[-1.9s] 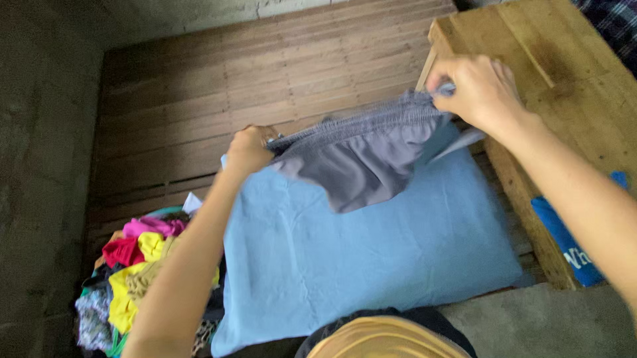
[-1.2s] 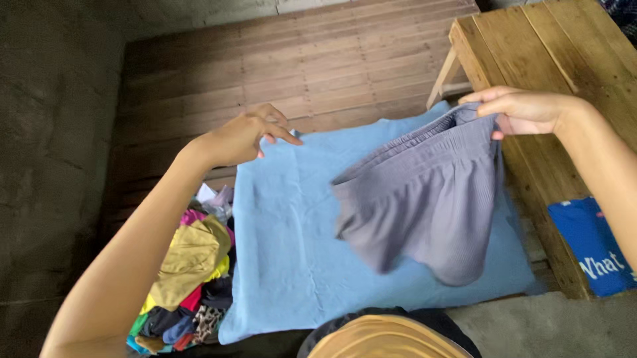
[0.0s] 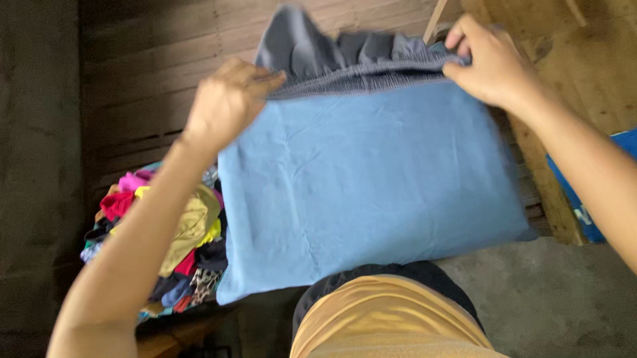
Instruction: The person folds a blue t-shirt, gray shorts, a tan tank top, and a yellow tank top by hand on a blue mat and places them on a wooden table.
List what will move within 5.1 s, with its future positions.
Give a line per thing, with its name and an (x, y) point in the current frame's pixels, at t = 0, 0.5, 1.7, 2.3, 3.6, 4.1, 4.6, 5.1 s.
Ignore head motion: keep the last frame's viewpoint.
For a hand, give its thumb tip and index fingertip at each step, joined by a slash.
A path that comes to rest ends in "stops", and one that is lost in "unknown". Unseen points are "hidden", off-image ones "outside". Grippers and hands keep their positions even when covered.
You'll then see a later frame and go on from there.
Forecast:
gray shorts: (348, 62) (353, 143) (349, 156) (357, 156) (352, 137) (352, 144) (353, 114) (380, 137)
left hand: (261, 97)/(281, 76) (319, 229)/(320, 204) (292, 134)/(280, 129) (367, 116)/(354, 84) (294, 120)/(296, 105) (289, 125)/(295, 118) (285, 132)/(285, 111) (390, 143)/(396, 121)
right hand: (448, 68)/(455, 42) (454, 200)/(456, 191) (379, 137)/(384, 137) (404, 116)/(399, 109) (385, 103)/(401, 89) (389, 110)/(394, 96) (413, 90)/(415, 76) (413, 173)/(421, 157)

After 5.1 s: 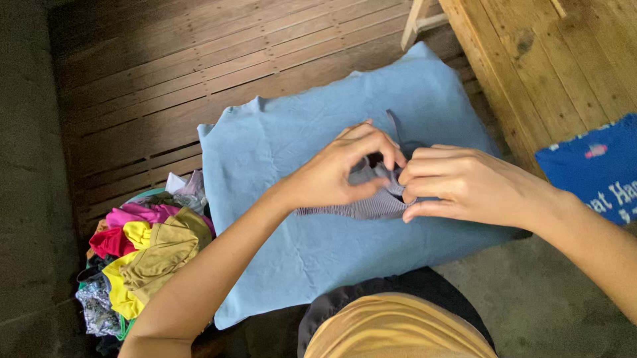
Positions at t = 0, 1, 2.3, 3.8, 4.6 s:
gray shorts: (370, 189) (400, 208) (342, 153) (340, 174) (346, 175)
left hand: (382, 188)/(386, 167) (301, 181)/(308, 164) (261, 231)/(265, 217) (318, 194)/(311, 164) (314, 151)/(317, 128)
right hand: (409, 223)/(416, 203) (509, 216)/(511, 200) (439, 189)/(430, 183) (396, 131)/(397, 137) (377, 170)/(357, 151)

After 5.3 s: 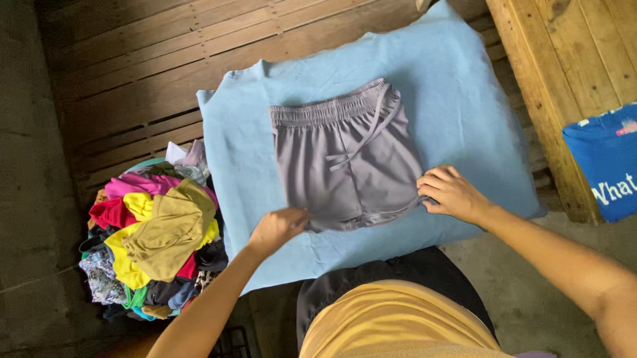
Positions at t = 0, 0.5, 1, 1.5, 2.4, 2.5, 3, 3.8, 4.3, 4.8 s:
gray shorts: (346, 159) (345, 135) (339, 123) (338, 135) outside outside outside stops
tan tank top: (169, 231) (169, 231) (169, 231) (169, 231) (169, 231) (169, 231) (169, 231) (210, 197) (204, 193) (400, 112)
left hand: (304, 224)/(305, 214) (269, 116)/(252, 110) (287, 165)/(277, 170) (292, 154)/(266, 141) (422, 36)/(411, 35) (467, 0)/(437, 0) (400, 97)/(371, 66) (211, 213)/(205, 213) (217, 201)/(207, 193) (338, 156)/(324, 136)
right hand: (427, 205)/(424, 194) (399, 94)/(414, 86) (401, 139)/(410, 136) (389, 130)/(414, 111) outside/(556, 0) outside (462, 58)/(472, 15) (326, 173)/(290, 146) (307, 147)/(308, 147) (428, 80)/(396, 78)

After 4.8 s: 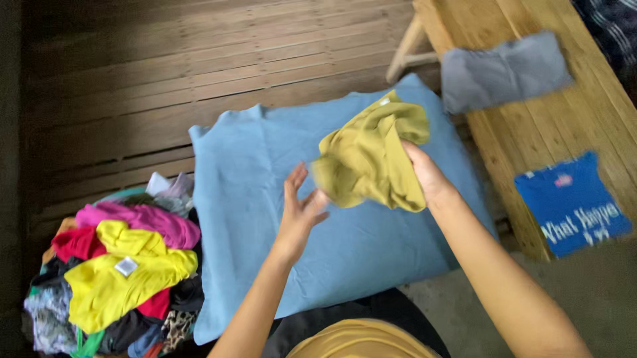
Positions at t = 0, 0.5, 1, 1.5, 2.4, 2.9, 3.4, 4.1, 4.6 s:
tan tank top: (373, 157) (360, 176) (364, 198) (332, 204) (372, 168) (457, 143) (445, 126) (355, 191) (346, 203)
left hand: (317, 188)/(305, 170) (274, 190)/(276, 185) (310, 201)/(303, 184) (413, 237)/(403, 186) (243, 178)/(254, 172) (448, 152)/(460, 153) (377, 56)/(410, 69) (205, 257)/(214, 251) (359, 228)/(336, 215)
right hand: (397, 134)/(371, 130) (475, 196)/(465, 191) (433, 195)/(425, 185) (360, 205)/(360, 190) (475, 141)/(471, 117) (464, 144)/(488, 73) (439, 172)/(466, 153) (471, 173)/(461, 168) (427, 193)/(420, 192)

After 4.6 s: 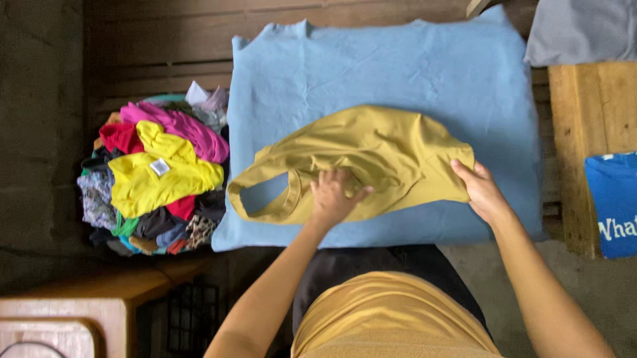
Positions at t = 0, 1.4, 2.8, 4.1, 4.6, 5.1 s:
tan tank top: (358, 161) (414, 110) (441, 108) (447, 92) stops
left hand: (368, 190)/(346, 172) (275, 23)/outside (375, 187)/(379, 186) (403, 89)/(393, 45) (356, 51)/(338, 11) (354, 158)/(335, 125)
right hand: (451, 163)/(444, 161) outside (523, 192)/(527, 185) (467, 59)/(482, 27) (481, 42)/(508, 6) (386, 148)/(390, 119)

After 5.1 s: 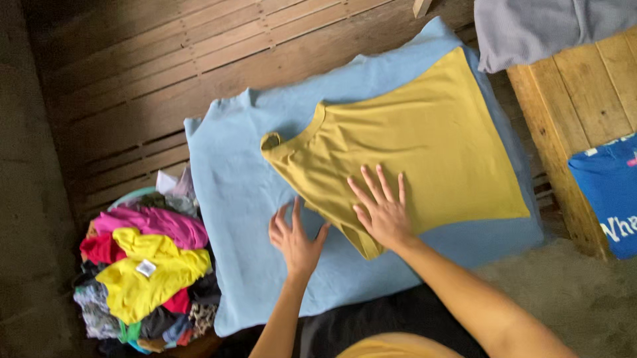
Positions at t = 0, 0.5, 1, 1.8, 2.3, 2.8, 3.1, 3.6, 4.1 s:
tan tank top: (403, 154) (383, 186) (375, 188) (390, 181) (384, 178) (374, 186) (372, 178) (364, 179) (364, 179)
left hand: (325, 226)/(296, 202) (284, 236)/(278, 221) (260, 256)/(262, 239) (268, 258)/(263, 246) (275, 259)/(257, 241) (259, 179)/(277, 171) (261, 176)/(247, 167) (259, 178)/(251, 152) (247, 267)/(257, 250)
right hand: (354, 210)/(349, 181) (355, 225)/(340, 190) (354, 228)/(346, 186) (365, 259)/(372, 252) (358, 278)/(370, 263) (350, 157)/(324, 137) (349, 165)/(319, 125) (346, 162)/(325, 118) (470, 217)/(474, 186)

